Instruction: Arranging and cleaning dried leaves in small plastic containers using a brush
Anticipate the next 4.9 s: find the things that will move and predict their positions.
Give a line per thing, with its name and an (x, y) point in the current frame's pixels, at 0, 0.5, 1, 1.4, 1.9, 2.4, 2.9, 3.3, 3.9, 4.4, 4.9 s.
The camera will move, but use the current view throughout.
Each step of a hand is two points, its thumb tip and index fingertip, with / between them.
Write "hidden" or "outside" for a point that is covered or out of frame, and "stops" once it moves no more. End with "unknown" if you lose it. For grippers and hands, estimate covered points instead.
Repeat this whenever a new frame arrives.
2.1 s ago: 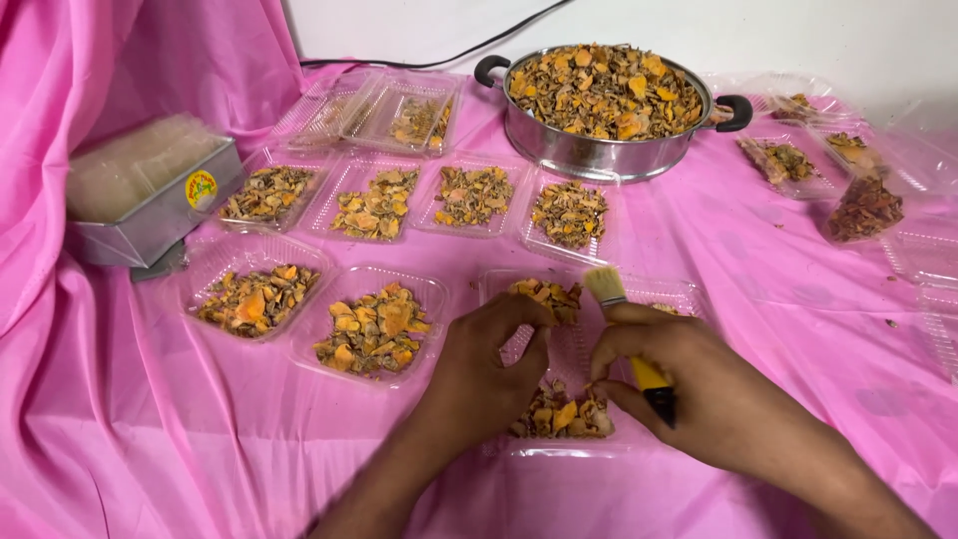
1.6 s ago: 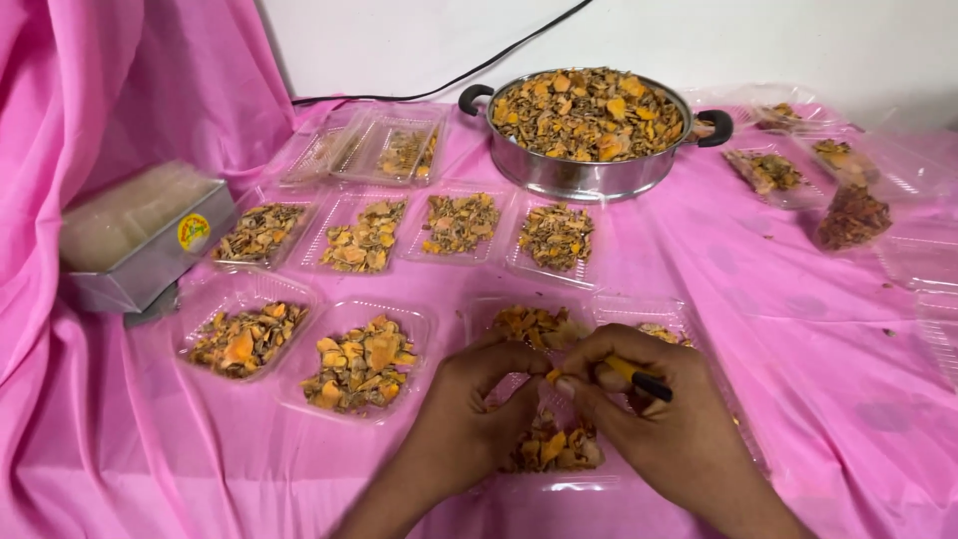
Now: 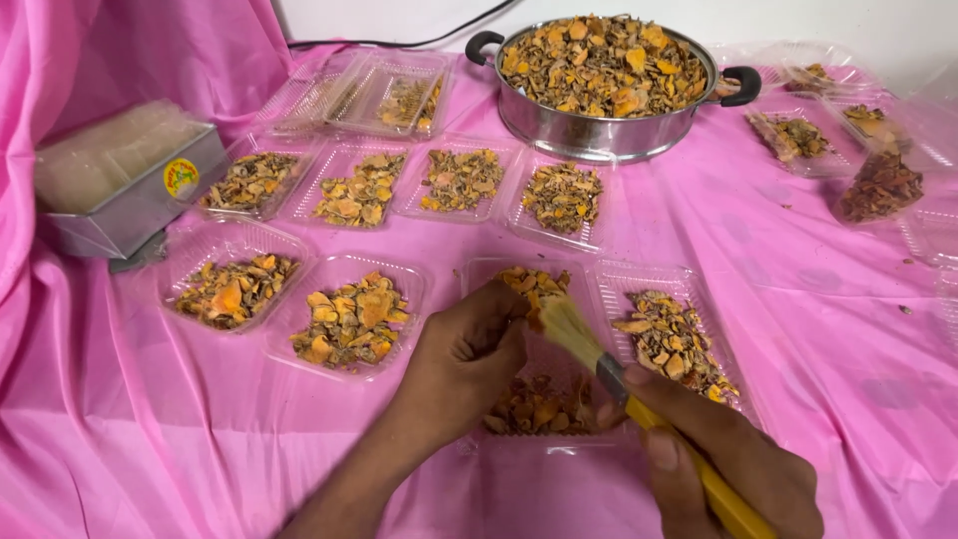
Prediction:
yellow-handled paintbrush: (641, 410) (648, 441) (620, 352) (602, 353) (613, 362) (650, 419) (637, 438) (595, 307) (602, 349) (607, 364) (624, 359)
small dried orange slice: (536, 317) (535, 325) (544, 330) (546, 347) (550, 338) (537, 318) (529, 316) (539, 311) hidden hidden hidden
small dried orange slice: hidden hidden hidden hidden hidden hidden hidden hidden hidden (545, 388) (552, 349)
left hand: (516, 332)/(514, 344) (517, 334)/(520, 347) (521, 343)/(526, 354) (532, 352)/(541, 349) (530, 359)/(543, 351) (520, 334)/(515, 346) (518, 329)/(522, 332) (527, 342)/(539, 334) (518, 335)/(517, 340) (527, 349)/(544, 349) (544, 363)/(569, 353)
right hand: (650, 433)/(626, 379) (638, 423)/(618, 390) (592, 371)/(573, 330) (572, 356)/(557, 336) (584, 350)/(577, 331) (637, 415)/(612, 367) (615, 404)/(588, 370) (558, 318)/(547, 308) (599, 383)/(544, 373) (561, 390)/(550, 394) (566, 359)/(567, 373)

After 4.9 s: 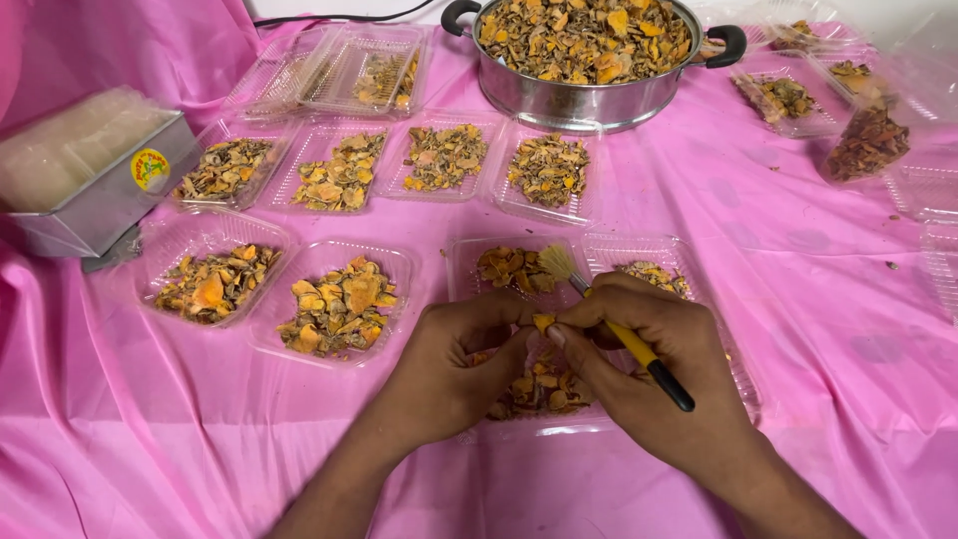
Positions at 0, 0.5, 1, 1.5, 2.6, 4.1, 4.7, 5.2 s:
yellow-handled paintbrush: (615, 325) (622, 388) (639, 397) (599, 416) (607, 333) (614, 400) (647, 402) (578, 256)
small dried orange slice: (542, 320) (531, 312) (524, 305) (518, 288) (540, 311) (514, 292) (516, 295) (527, 284)
left hand: (535, 334)/(559, 324) (510, 328)/(491, 337) (503, 319)/(490, 335) (501, 315)/(493, 330) (531, 327)/(541, 336) (496, 319)/(485, 340) (492, 320)/(489, 336) (497, 320)/(511, 317)
right hand: (557, 329)/(558, 343) (623, 431)/(601, 343) (638, 402)/(607, 359) (599, 411)/(566, 375) (566, 344)/(553, 327) (613, 397)/(576, 366) (632, 384)/(600, 343) (540, 278)/(532, 273)

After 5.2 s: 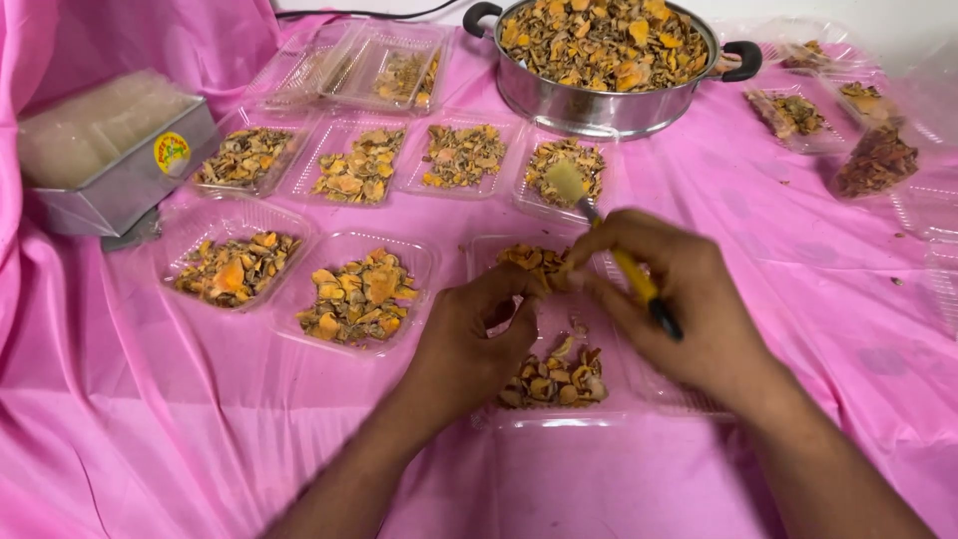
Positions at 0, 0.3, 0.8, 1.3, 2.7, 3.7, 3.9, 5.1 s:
yellow-handled paintbrush: (615, 253) (631, 253) (577, 341) (644, 315) (623, 338) (658, 386) (674, 382) (679, 390)
small dried yellow-brown slice: hidden hidden hidden (573, 331) (570, 340) (546, 277) (543, 275) (541, 283)
left hand: (525, 314)/(540, 311) (520, 314)/(530, 313) (526, 308)/(535, 313) (557, 347)/(570, 334) (564, 340)/(579, 340) (533, 317)/(543, 311) (531, 316)/(538, 312) (533, 297)/(528, 320)
right hand: (577, 273)/(569, 268) (633, 289)/(567, 251) (539, 388)/(540, 393) (582, 329)/(582, 337) (579, 349)/(583, 361) (666, 392)/(630, 355) (683, 396)/(640, 349) (702, 400)/(655, 358)

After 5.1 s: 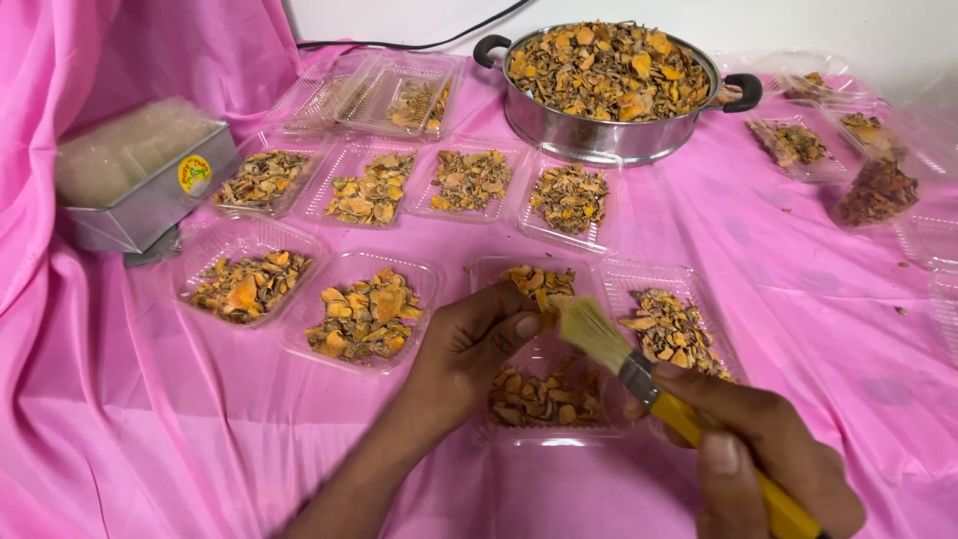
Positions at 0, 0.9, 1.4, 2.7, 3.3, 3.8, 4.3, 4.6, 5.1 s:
yellow-handled paintbrush: (677, 415) (633, 350) (638, 341) (648, 333) (728, 384) (606, 399) (673, 389) (698, 400) (587, 282)
small dried yellow-brown slice: (545, 305) (553, 327) (555, 324) (565, 340) (544, 339) (537, 302) (544, 322) (536, 325) (547, 307)
left hand: (537, 319)/(532, 341) (543, 332)/(556, 333) (551, 324)/(551, 351) (557, 344)/(555, 361) (526, 346)/(530, 355) (523, 326)/(536, 340) (540, 330)/(543, 353) (535, 327)/(543, 344) (537, 322)/(554, 320)
right hand: (698, 425)/(654, 383) (568, 339)/(560, 322) (565, 364)/(562, 338) (564, 353)/(574, 342) (749, 373)/(709, 356) (650, 435)/(619, 411) (709, 437)/(663, 404) (700, 414)/(663, 394) (560, 329)/(542, 294)

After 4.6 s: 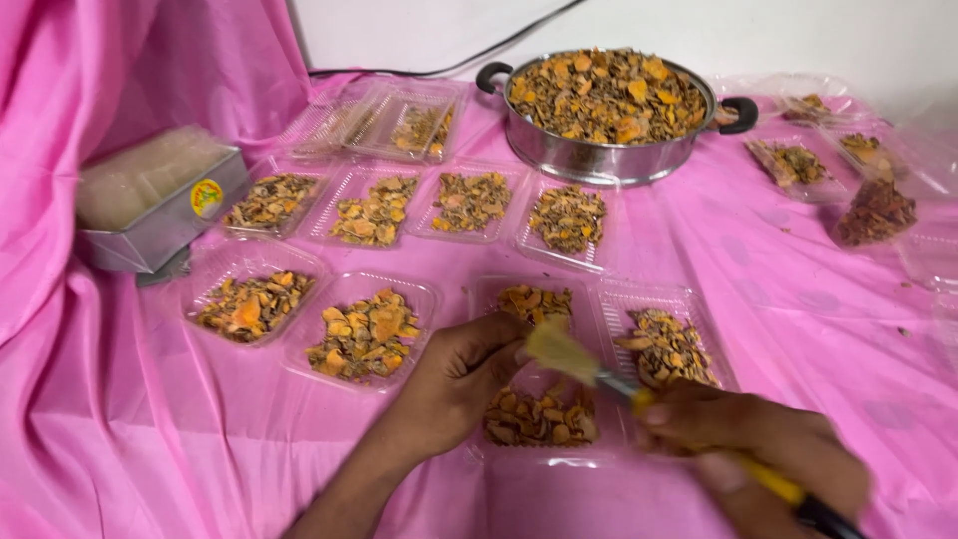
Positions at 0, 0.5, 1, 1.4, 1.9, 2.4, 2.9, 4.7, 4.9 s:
yellow-handled paintbrush: (681, 424) (573, 306) (578, 322) (587, 341) (604, 356) (619, 351) (627, 352) (687, 371) (618, 360)
small dried tan slice: hidden hidden hidden hidden (540, 371) (546, 354) (527, 347) hidden (553, 370)
left hand: (526, 349)/(533, 367) (528, 345)/(544, 342) (507, 337)/(512, 342) (513, 346)/(521, 344) (529, 372)/(553, 362) (540, 365)/(548, 371) (513, 368)/(503, 371) (636, 430)/(634, 411) (540, 373)/(536, 399)
right hand: (682, 437)/(648, 418) (548, 352)/(530, 318) (574, 365)/(526, 358) (574, 406)/(543, 394) (543, 384)/(555, 381) (560, 368)/(555, 360) (595, 367)/(579, 310) (666, 409)/(654, 374) (577, 386)/(570, 374)

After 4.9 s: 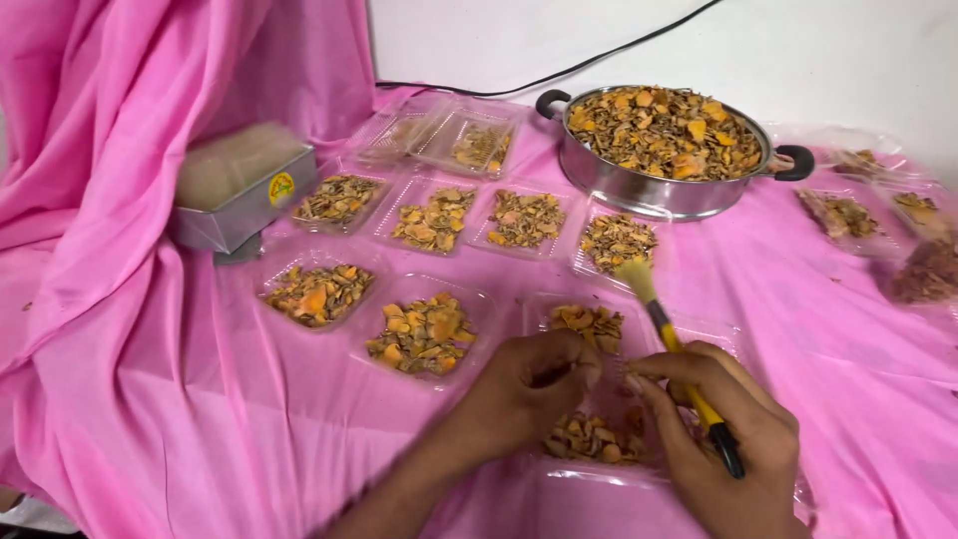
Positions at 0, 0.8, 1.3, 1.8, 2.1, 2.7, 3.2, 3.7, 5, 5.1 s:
yellow-handled paintbrush: (681, 362) (705, 417) (659, 436) (684, 355) (626, 319) (602, 360) (594, 365) (648, 351) (682, 426) (635, 437)
small dried tan slice: (611, 370) (590, 356) (580, 333) (590, 338) (586, 336) hidden hidden hidden hidden hidden
small dried yellow slice: hidden hidden hidden hidden hidden hidden hidden (602, 387) (581, 353) (586, 344)
left hand: (598, 372)/(594, 395) (579, 359)/(555, 381) (570, 350)/(580, 356) (574, 351)/(571, 366) (575, 352)/(580, 356) (573, 354)/(573, 358) (565, 351)/(571, 356) (584, 391)/(599, 394) (564, 369)/(568, 371) (570, 374)/(574, 375)
right hand: (638, 384)/(633, 372) (708, 426)/(685, 393) (671, 446)/(646, 425) (665, 374)/(640, 355) (593, 345)/(592, 339) (582, 411)/(566, 413) (579, 415)/(571, 418) (604, 384)/(601, 383) (676, 465)/(664, 431) (657, 440)/(632, 449)

